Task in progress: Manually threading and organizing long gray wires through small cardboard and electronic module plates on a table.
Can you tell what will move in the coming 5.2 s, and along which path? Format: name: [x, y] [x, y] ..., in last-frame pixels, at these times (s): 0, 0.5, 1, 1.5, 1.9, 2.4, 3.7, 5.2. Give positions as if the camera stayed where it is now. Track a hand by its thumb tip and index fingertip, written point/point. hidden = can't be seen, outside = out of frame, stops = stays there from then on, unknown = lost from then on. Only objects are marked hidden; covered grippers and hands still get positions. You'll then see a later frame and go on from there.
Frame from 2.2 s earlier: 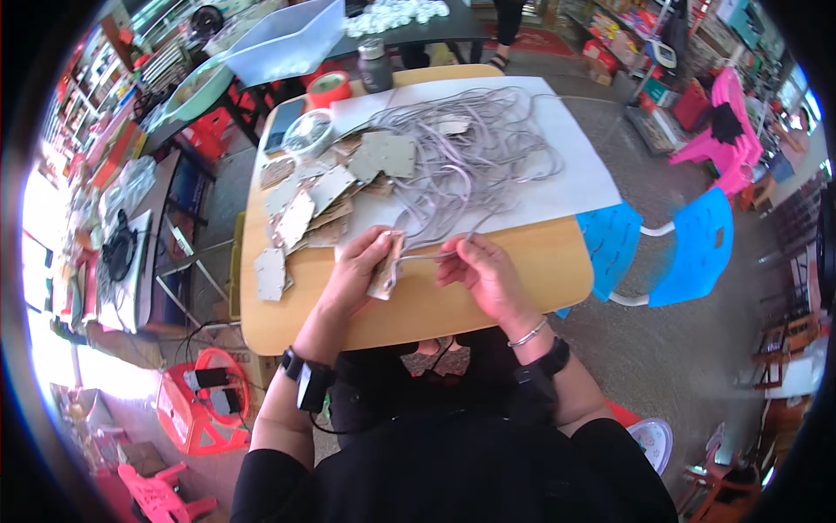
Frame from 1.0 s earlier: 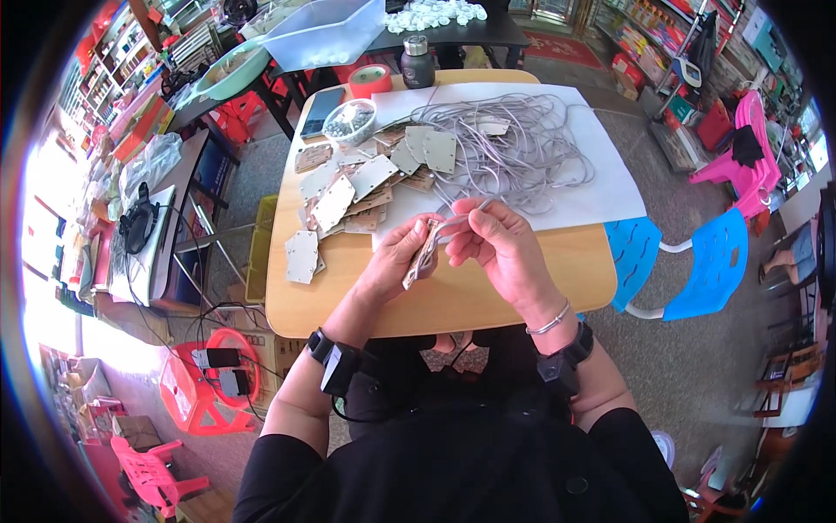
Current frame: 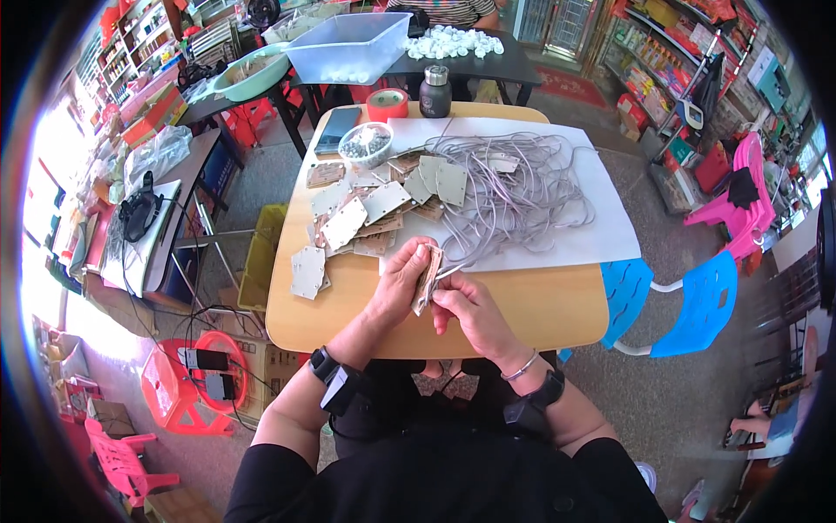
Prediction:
small stack of perforated cardboard plates: [427, 280] [424, 269] [422, 269] [436, 279] [429, 272] [428, 271] [426, 315] [421, 280]
long gray wire: [451, 269] [447, 261] [443, 260] [462, 260] [451, 263] [446, 267] [496, 280] [505, 262]
left hand: [422, 250]/[436, 248] [412, 238]/[423, 238] [411, 237]/[424, 237] [430, 247]/[440, 247] [422, 246]/[428, 244] [422, 242]/[418, 239] [441, 290]/[443, 293] [426, 250]/[435, 253]
right hand: [439, 291]/[434, 301] [442, 281]/[447, 284] [446, 278]/[447, 284] [459, 261]/[460, 278] [455, 263]/[460, 280] [441, 280]/[444, 287] [534, 248]/[518, 251] [580, 233]/[570, 235]

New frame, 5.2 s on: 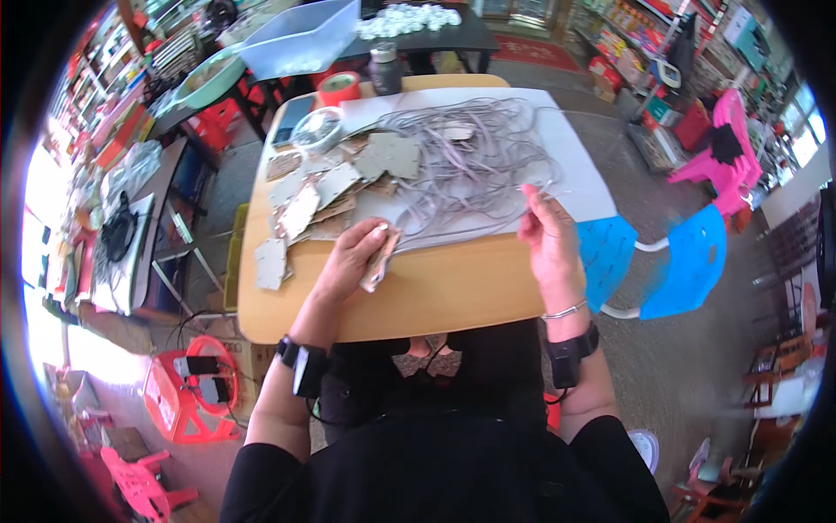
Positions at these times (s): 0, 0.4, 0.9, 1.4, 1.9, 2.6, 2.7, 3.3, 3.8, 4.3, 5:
small stack of perforated cardboard plates: [380, 259] [378, 248] [389, 251] [389, 249] [390, 253] [388, 250] [391, 253] [384, 248] [382, 268] [385, 259] [411, 237]
long gray wire: [464, 231] [432, 228] [411, 231] [407, 244] [411, 243] [408, 241] [413, 237] [411, 234] [450, 233] [461, 226] [430, 227]
left hand: [381, 228]/[392, 230] [373, 217]/[387, 220] [383, 221]/[393, 224] [383, 223]/[384, 219] [388, 230]/[381, 220] [383, 228]/[377, 219] [384, 229]/[380, 220] [377, 225]/[381, 219] [386, 242]/[390, 240] [381, 231]/[387, 233] [393, 231]/[402, 226]
right hand: [541, 194]/[531, 197] [465, 235]/[467, 245] [409, 238]/[409, 243] [397, 261]/[411, 264] [401, 259]/[407, 275] [412, 246]/[415, 255] [413, 236]/[414, 244] [421, 232]/[424, 245] [494, 206]/[475, 212] [514, 206]/[500, 197] [436, 249]/[438, 230]

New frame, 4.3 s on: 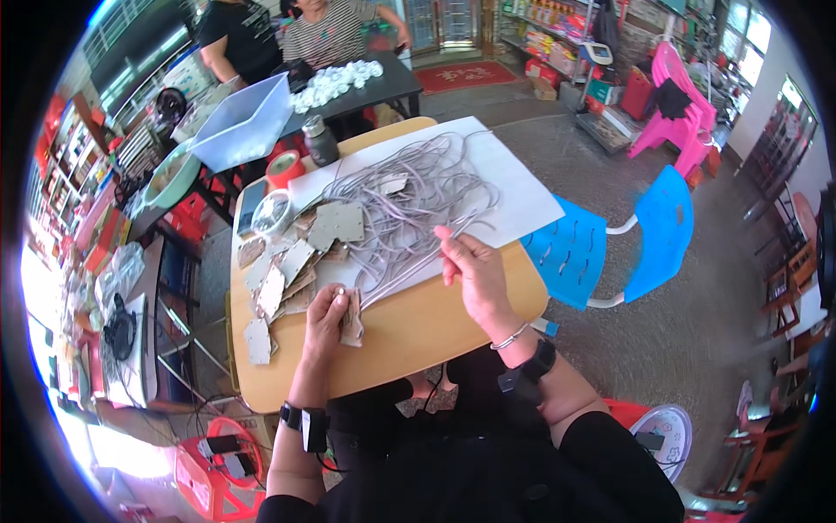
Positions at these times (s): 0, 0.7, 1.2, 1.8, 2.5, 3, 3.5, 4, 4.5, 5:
small stack of perforated cardboard plates: [351, 318] [365, 294] [377, 321] [375, 315] [386, 315] [389, 315] [380, 317] [384, 321] [389, 330] [385, 328]
long gray wire: [402, 273] [378, 281] [360, 308] [361, 294] [368, 294] [369, 303] [369, 309] [373, 306] [377, 314] [375, 315]
left hand: [341, 294]/[347, 294] [348, 292]/[357, 285] [354, 311]/[379, 305] [348, 300]/[373, 302] [362, 300]/[377, 294] [363, 307]/[385, 309] [367, 313]/[385, 308] [368, 312]/[379, 308] [375, 325]/[387, 320] [368, 315]/[379, 317]
right hand: [444, 242]/[433, 237] [387, 299]/[387, 282] [401, 299]/[383, 291] [403, 304]/[390, 293] [410, 305]/[398, 296] [407, 304]/[398, 294] [401, 322]/[391, 313] [387, 319]/[392, 317] [397, 327]/[399, 329] [393, 321]/[392, 325]

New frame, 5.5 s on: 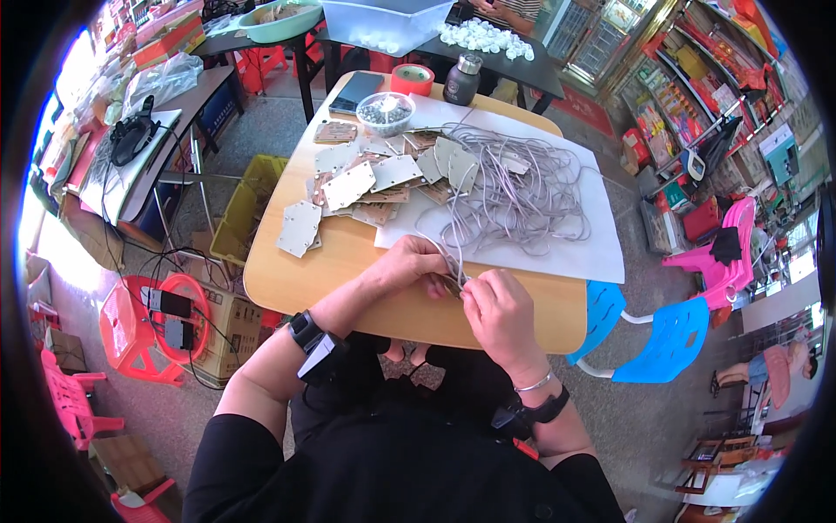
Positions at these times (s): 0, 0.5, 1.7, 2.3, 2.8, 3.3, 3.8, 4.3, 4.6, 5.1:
small stack of perforated cardboard plates: [453, 281] [459, 288] [435, 341] [413, 370] [389, 385] [373, 390] [443, 313] [481, 283] [484, 282] [478, 294]
long gray wire: [457, 265] [461, 267] [451, 303] [456, 317] [478, 338] [492, 354] [484, 250] [480, 260] [480, 259] [476, 269]
left hand: [446, 263]/[450, 271] [450, 264]/[451, 271] [446, 305]/[442, 311] [438, 347]/[426, 352] [411, 364]/[399, 367] [394, 369]/[379, 372] [443, 276]/[440, 288] [477, 255]/[474, 264] [477, 253]/[475, 260] [473, 273]/[472, 277]
right hand: [469, 293]/[473, 290] [476, 270]/[478, 272] [446, 286]/[443, 276] [463, 293]/[447, 293] [515, 307]/[503, 307] [552, 319]/[539, 321] [578, 217]/[562, 208] [494, 273]/[485, 278] [490, 271]/[487, 279] [489, 284]/[485, 291]

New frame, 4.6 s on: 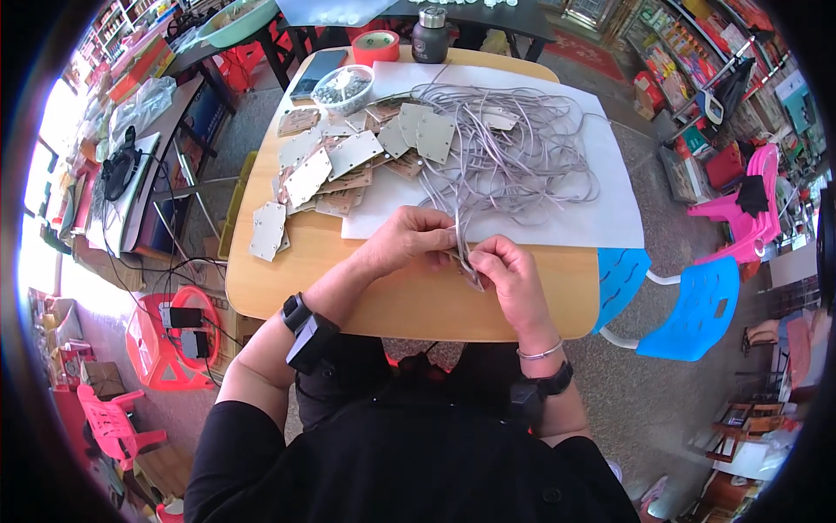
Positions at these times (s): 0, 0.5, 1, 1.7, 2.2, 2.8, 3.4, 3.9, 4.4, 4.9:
small stack of perforated cardboard plates: [468, 267] [461, 282] [467, 277] [461, 260] [457, 265] [464, 273] [466, 278] [459, 302] [466, 261] [415, 356]
long gray wire: [461, 241] [456, 253] [458, 248] [462, 241] [463, 239] [463, 251] [464, 254] [474, 253] [464, 235] [489, 276]
left hand: [456, 234]/[458, 241] [452, 259]/[455, 262] [453, 253]/[458, 257] [456, 238]/[457, 244] [456, 239]/[457, 246] [455, 240]/[456, 247] [457, 246]/[457, 257] [458, 270]/[457, 278] [452, 232]/[455, 239] [439, 330]/[428, 338]
right hand: [473, 255]/[472, 263] [471, 271]/[468, 279] [477, 263]/[471, 271] [470, 264]/[482, 261] [471, 269]/[478, 267] [488, 264]/[479, 273] [471, 249]/[470, 256] [478, 223]/[472, 229] [483, 255]/[478, 245] [536, 227]/[516, 221]

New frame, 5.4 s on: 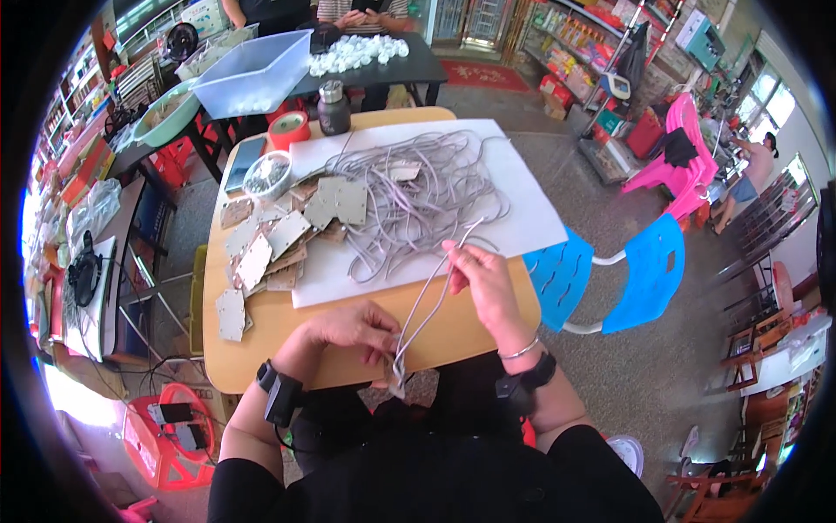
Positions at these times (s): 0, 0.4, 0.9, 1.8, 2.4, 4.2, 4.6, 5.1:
small stack of perforated cardboard plates: [395, 373] [404, 328] [401, 314] [407, 324] [395, 316] [405, 309] [392, 307] [392, 307]
long gray wire: [428, 298] [443, 285] [436, 336] [445, 341] [426, 317] [448, 293] [446, 305] [443, 315]
left hand: [399, 347]/[393, 357] [394, 296]/[398, 306] [391, 292]/[395, 299] [392, 295]/[395, 302] [380, 290]/[386, 295] [402, 302]/[397, 276] [394, 299]/[389, 282] [398, 301]/[393, 286]
right hand: [455, 245]/[447, 262] [490, 236]/[473, 237] [453, 291]/[421, 287] [410, 311]/[410, 319] [406, 312]/[399, 318] [423, 292]/[421, 303] [416, 299]/[413, 307] [411, 306]/[416, 306]

